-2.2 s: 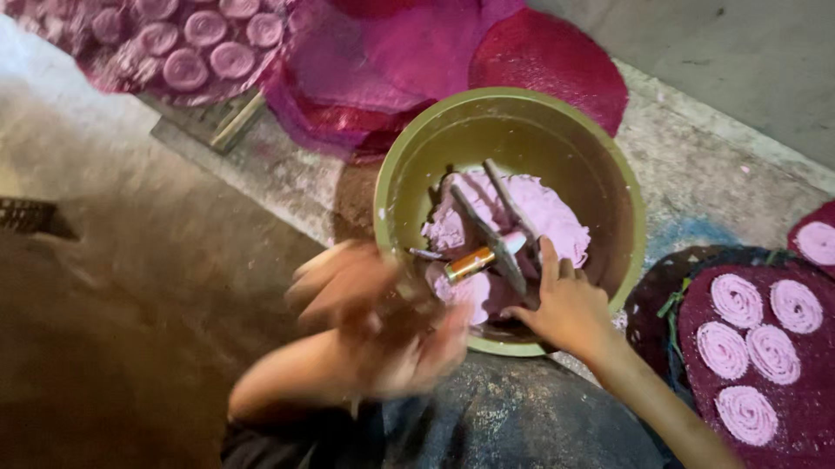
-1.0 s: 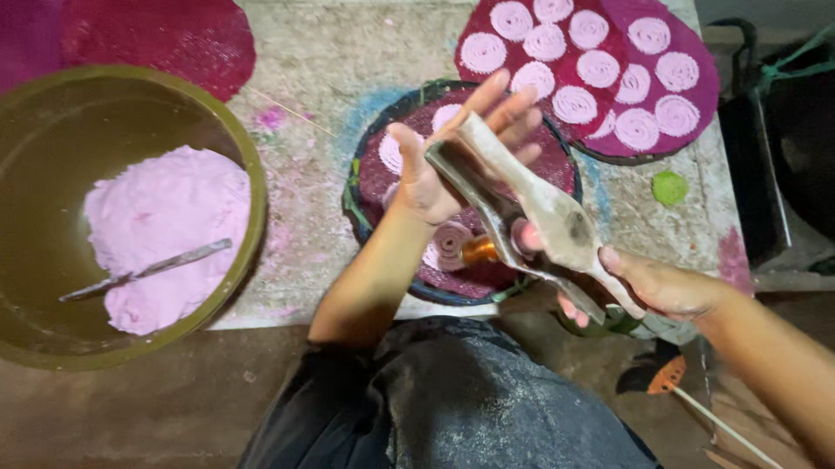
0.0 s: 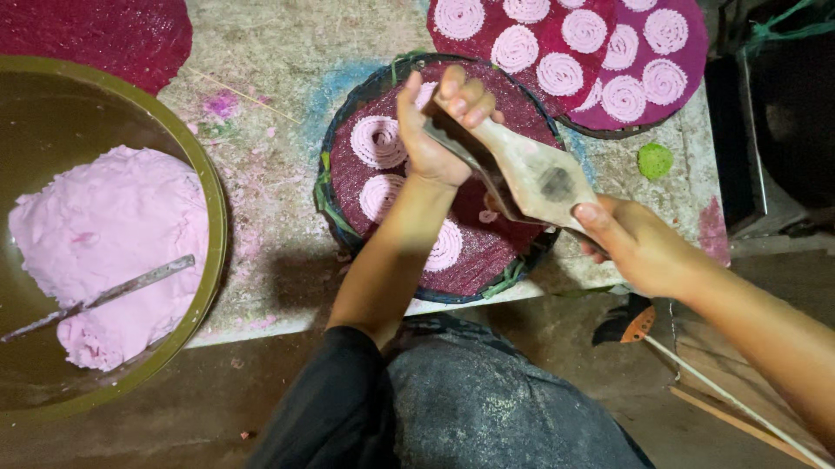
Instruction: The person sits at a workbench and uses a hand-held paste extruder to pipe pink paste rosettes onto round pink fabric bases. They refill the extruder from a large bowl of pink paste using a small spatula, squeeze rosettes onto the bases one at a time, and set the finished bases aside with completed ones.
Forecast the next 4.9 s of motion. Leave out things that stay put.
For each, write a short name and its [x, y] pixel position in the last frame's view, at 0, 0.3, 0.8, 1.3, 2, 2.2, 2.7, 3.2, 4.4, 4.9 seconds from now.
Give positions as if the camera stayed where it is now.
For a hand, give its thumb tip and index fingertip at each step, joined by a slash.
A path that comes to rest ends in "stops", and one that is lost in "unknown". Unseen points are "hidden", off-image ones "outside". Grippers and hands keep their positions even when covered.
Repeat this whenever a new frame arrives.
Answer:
hand-held paste extruder with copper nozzle: [535, 186] [550, 190] [554, 190] [551, 199] [550, 202] [590, 190] [606, 187] [656, 211] outside outside
left hand: [415, 75]/[443, 101] [425, 86]/[458, 106] [436, 83]/[468, 105] [437, 88]/[468, 112] [438, 96]/[467, 119] [486, 63]/[515, 89] [523, 199]/[528, 170] [489, 188]/[496, 187] outside/[307, 436] [60, 390]/[104, 352]
right hand: [585, 208]/[576, 234] [600, 214]/[605, 258] [613, 212]/[601, 246] [608, 222]/[601, 271] [595, 228]/[596, 277] [641, 212]/[626, 251] [638, 224]/[623, 255] [677, 265]/[614, 259] outside/[436, 424] [39, 252]/outside

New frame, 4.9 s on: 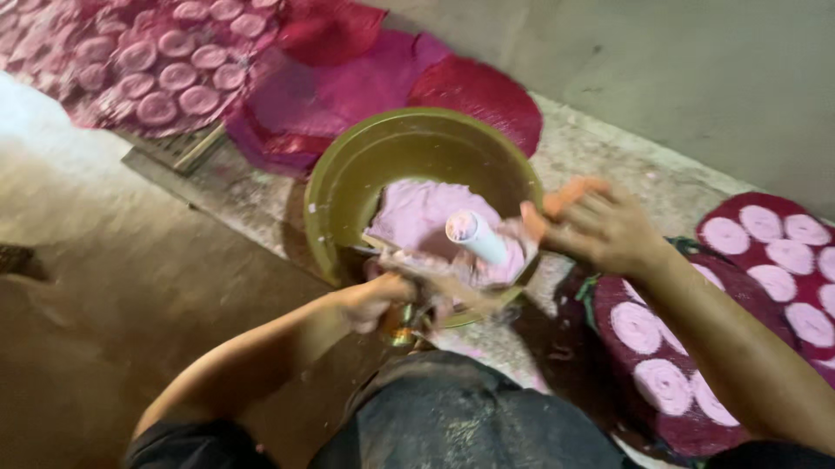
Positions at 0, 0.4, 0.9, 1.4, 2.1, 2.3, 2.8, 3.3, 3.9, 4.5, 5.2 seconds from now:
hand-held paste extruder with copper nozzle: [444, 274] [334, 205] [339, 215] [345, 207] [400, 237] [394, 219] [397, 215] [388, 203] [367, 183] [353, 166] [595, 285]
thin small spatula: [368, 250] [411, 261] [413, 250] [468, 307] [443, 250] [449, 225] [437, 218] [437, 201] [416, 184] [406, 214] [406, 259]
left hand: [414, 295]/[439, 292] [353, 217]/[335, 199] [361, 221]/[337, 193] [363, 219]/[342, 193] [407, 251]/[410, 239] [401, 238]/[387, 207] [406, 231]/[395, 194] [399, 219]/[376, 170] [373, 193]/[356, 160] [363, 175]/[343, 150] [557, 320]/[572, 279]
right hand: [556, 219]/[531, 211] [434, 263]/[433, 254] [443, 259]/[435, 245] [489, 314]/[463, 300] [472, 246]/[453, 240] [501, 233]/[493, 223] [473, 227]/[462, 217] [508, 216]/[503, 206] [444, 207]/[427, 176] [418, 230]/[407, 206] [733, 270]/[706, 205]

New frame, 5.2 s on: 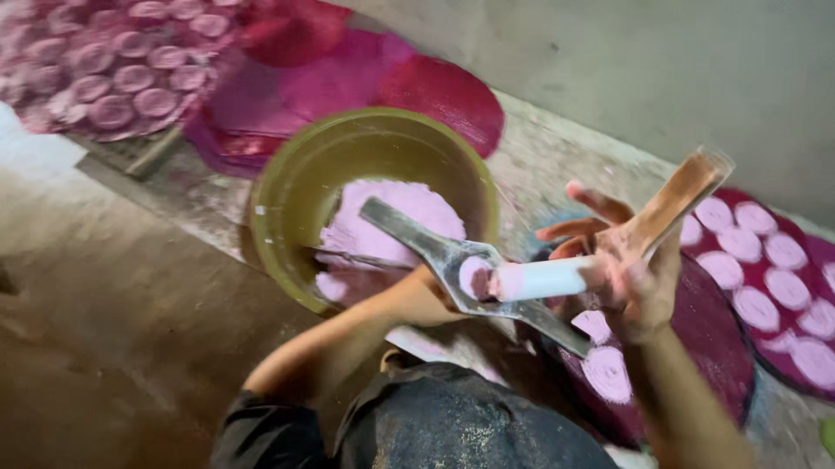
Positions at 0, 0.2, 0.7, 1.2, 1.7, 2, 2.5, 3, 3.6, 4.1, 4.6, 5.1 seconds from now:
hand-held paste extruder with copper nozzle: [522, 278] [587, 352] [724, 390] outside [807, 396] [777, 408] [738, 367] [754, 363] [768, 378] [765, 376] [754, 364] [797, 375]
round dark red mesh base: [665, 345] [665, 345] [665, 345] [618, 328] [631, 332] [624, 327] stops
round black lattice tray: [652, 345] [652, 345] [652, 345] [615, 328] stops
left hand: [494, 313]/[508, 272] [560, 394]/[568, 343] [690, 422]/[730, 405] [534, 333]/[521, 290] [698, 241]/[701, 225] [744, 290]/[814, 293] [683, 265]/[702, 265] [695, 248]/[714, 255] [703, 258]/[726, 265] [703, 252]/[726, 264] [695, 242]/[718, 256] [743, 247]/[783, 264]
right hand: [633, 259]/[615, 198] [638, 402]/[649, 374] outside/[681, 428] outside outside/[759, 424] outside/[735, 456] [796, 424]/[726, 440] [813, 424]/[753, 451] [825, 439]/outside [817, 434]/outside [794, 421]/[757, 467] outside

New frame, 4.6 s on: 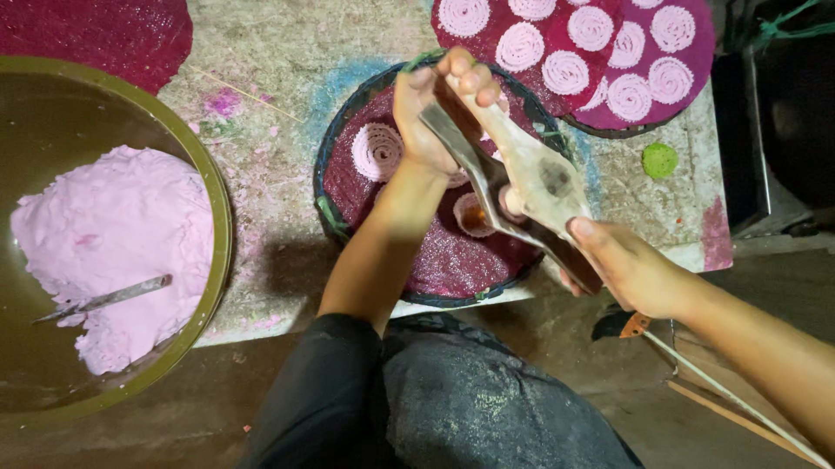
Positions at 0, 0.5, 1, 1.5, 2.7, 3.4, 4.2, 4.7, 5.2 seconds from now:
hand-held paste extruder with copper nozzle: [532, 189] [575, 175] [583, 163] [552, 150] [666, 231] [601, 182] [408, 207] stops
left hand: [427, 71]/[454, 79] [478, 47]/[523, 50] [483, 14]/[508, 57] [462, 139]/[476, 122] [438, 248]/[456, 228] [347, 227]/[312, 185] [251, 158]/[294, 177] [225, 163]/[276, 177] [221, 157]/[278, 171]
right hand: [582, 224]/[569, 276] [620, 215]/[602, 257] [624, 202]/[608, 238] [609, 193]/[571, 210] [696, 304]/[612, 254] [657, 244]/[577, 225] [460, 218]/[478, 236] [462, 219]/[487, 246] [466, 216]/[496, 250]

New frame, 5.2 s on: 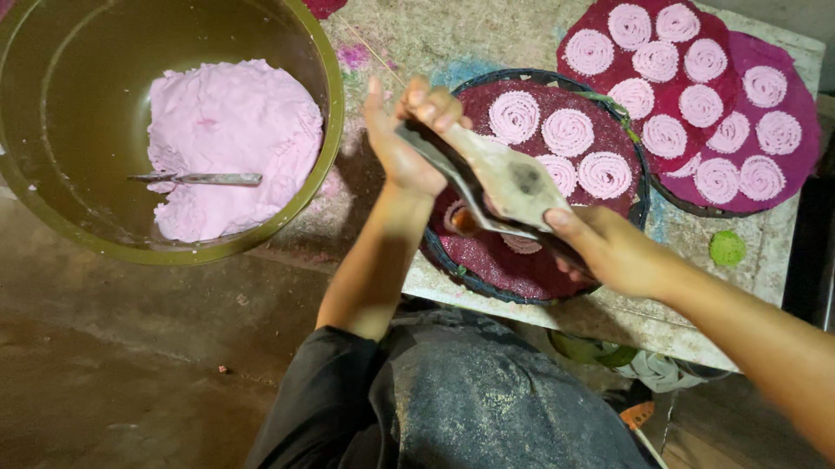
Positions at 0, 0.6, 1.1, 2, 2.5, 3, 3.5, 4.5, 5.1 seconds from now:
hand-held paste extruder with copper nozzle: [509, 185] [516, 186] [491, 171] [570, 169] [608, 190] [771, 280] [661, 303] [751, 328] [751, 328]
round dark red mesh base: [535, 189] [535, 189] [535, 189] [535, 189] [535, 189] [535, 189] [535, 189] [506, 189] [604, 173]
left hand: [370, 83]/[411, 112] [391, 85]/[424, 115] [367, 62]/[401, 94] [505, 188]/[513, 162] [471, 191]/[473, 186] [444, 207]/[467, 195] [429, 185]/[426, 173] [423, 175]/[422, 160] [550, 111]/[553, 103]
right hand: [556, 212]/[563, 259] [563, 214]/[572, 264] [534, 203]/[529, 237] [598, 209]/[587, 231] [640, 244]/[588, 242] [758, 338]/[708, 310] [635, 331]/[668, 342] [628, 126]/[639, 118] [805, 175]/[803, 168]

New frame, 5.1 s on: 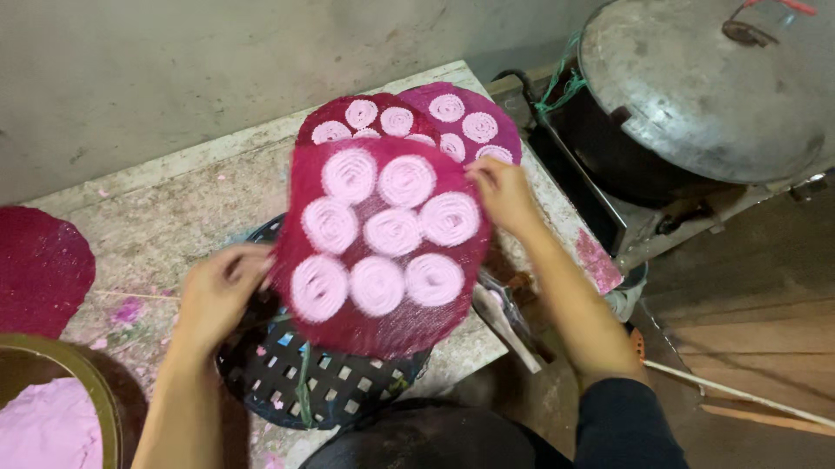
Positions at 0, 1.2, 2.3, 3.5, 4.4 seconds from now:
hand-held paste extruder with copper nozzle: [502, 313] [489, 301] hidden hidden [61, 284]
round dark red mesh base: [385, 244] [484, 188] [484, 188] hidden hidden
left hand: [266, 265]/[269, 255] [214, 320]/[212, 302] outside outside outside
right hand: [470, 172]/[467, 168] [502, 349]/[527, 310] [312, 218]/[314, 203] [106, 223]/[114, 204] [249, 237]/[259, 214]

